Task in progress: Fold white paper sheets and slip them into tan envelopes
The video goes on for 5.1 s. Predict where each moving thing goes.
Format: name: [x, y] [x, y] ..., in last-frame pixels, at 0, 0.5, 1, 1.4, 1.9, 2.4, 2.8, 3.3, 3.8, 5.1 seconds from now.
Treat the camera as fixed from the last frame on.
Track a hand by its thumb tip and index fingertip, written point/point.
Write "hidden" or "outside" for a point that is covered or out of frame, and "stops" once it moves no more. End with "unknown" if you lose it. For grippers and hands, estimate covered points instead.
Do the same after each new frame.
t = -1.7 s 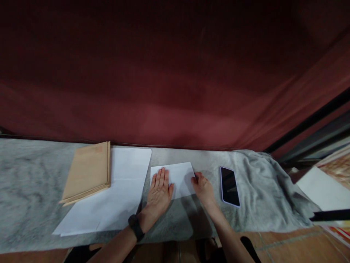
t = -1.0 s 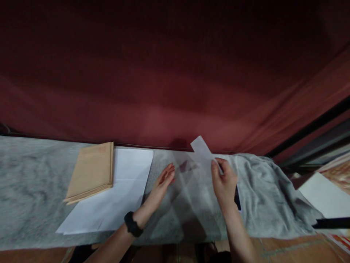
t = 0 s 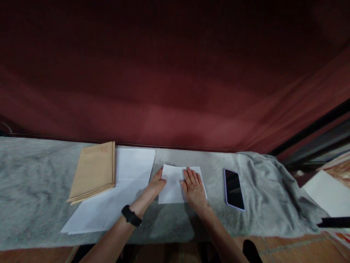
left hand: [167, 183]/[171, 173] [162, 180]/[164, 167] [184, 195]/[186, 179] [187, 204]/[186, 181] [183, 203]/[190, 194] [176, 204]/[187, 197] [182, 205]/[186, 194] [180, 191]/[182, 180] [180, 184]/[181, 171] [178, 184]/[178, 171]
right hand: [183, 182]/[184, 171] [192, 180]/[196, 170] [185, 182]/[184, 172] [194, 179]/[196, 169] [185, 181]/[182, 171] [181, 181]/[180, 170] [182, 181]/[181, 171] [186, 179]/[186, 169] [189, 180]/[190, 169] [191, 183]/[193, 172]

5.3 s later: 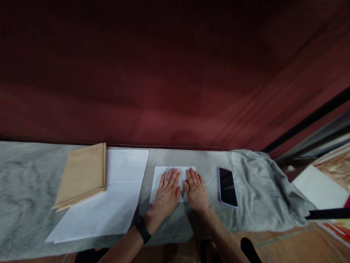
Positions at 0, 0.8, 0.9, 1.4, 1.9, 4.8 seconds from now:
right hand: [185, 183]/[187, 171] [185, 181]/[186, 170] [186, 181]/[186, 170] [188, 182]/[186, 171] [226, 171]/[222, 165] unknown

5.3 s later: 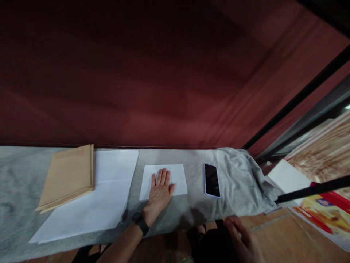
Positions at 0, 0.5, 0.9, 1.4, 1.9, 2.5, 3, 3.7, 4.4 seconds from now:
left hand: [172, 184]/[169, 173] [163, 185]/[167, 173] [162, 181]/[161, 170] [162, 181]/[163, 169] [159, 181]/[156, 169] [161, 187]/[164, 174] [157, 189]/[154, 175] [158, 193]/[155, 179] [167, 184]/[168, 173]

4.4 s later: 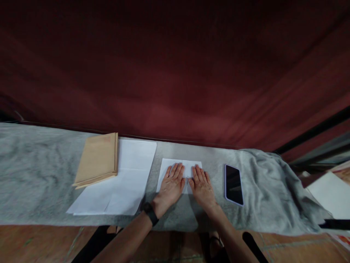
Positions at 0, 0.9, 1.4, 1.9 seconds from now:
right hand: [190, 180]/[193, 168] [190, 178]/[192, 168] [192, 178]/[194, 168] [229, 171]/[226, 164]

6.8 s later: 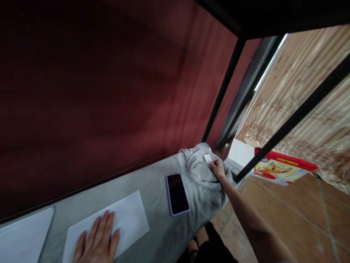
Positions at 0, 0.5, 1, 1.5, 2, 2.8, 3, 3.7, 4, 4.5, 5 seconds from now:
folded white paper sheet: [107, 229] [107, 229] [107, 229] [107, 229] [107, 229] [107, 229] [107, 229] [108, 238] [107, 238] [108, 238] [107, 222]
left hand: [112, 243]/[114, 221] [112, 241]/[113, 219] [112, 241]/[113, 218] [112, 242]/[114, 219] [114, 240]/[114, 220] [117, 234]/[115, 216] [117, 236]/[116, 216] [99, 246]/[88, 230] [115, 246]/[109, 225] [118, 248]/[110, 227] [106, 255]/[113, 226]
right hand: [212, 164]/[213, 165] [213, 164]/[213, 165] [213, 161]/[212, 162] [215, 167]/[211, 161] [208, 182]/[205, 180] [160, 192]/[156, 190] [115, 228]/[109, 218] [136, 217]/[139, 197] [142, 210]/[141, 194] [138, 209]/[141, 211] [127, 224]/[132, 216]

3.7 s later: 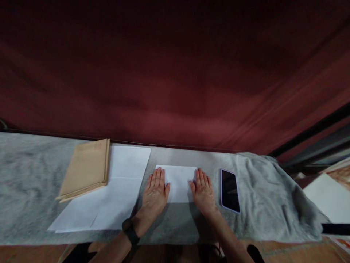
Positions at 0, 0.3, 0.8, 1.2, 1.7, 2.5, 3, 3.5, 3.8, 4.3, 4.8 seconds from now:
folded white paper sheet: [176, 184] [175, 184] [176, 184] [181, 174] [175, 172] [172, 178] stops
left hand: [167, 185]/[163, 171] [176, 192]/[175, 177] [178, 194]/[175, 178] [172, 193]/[180, 179] [168, 184]/[169, 182] [162, 184]/[156, 163] [175, 191]/[173, 176] [176, 193]/[173, 177] [176, 193]/[173, 178] [174, 193]/[171, 178] [168, 186]/[161, 173]
right hand: [191, 183]/[196, 170] [196, 181]/[198, 169] [195, 179]/[195, 181] [193, 184]/[193, 181] [194, 183]/[194, 181] [179, 186]/[175, 176] [178, 187]/[174, 175] [187, 180]/[188, 168] [174, 183]/[171, 171] [175, 180]/[172, 170] [183, 176]/[185, 165]

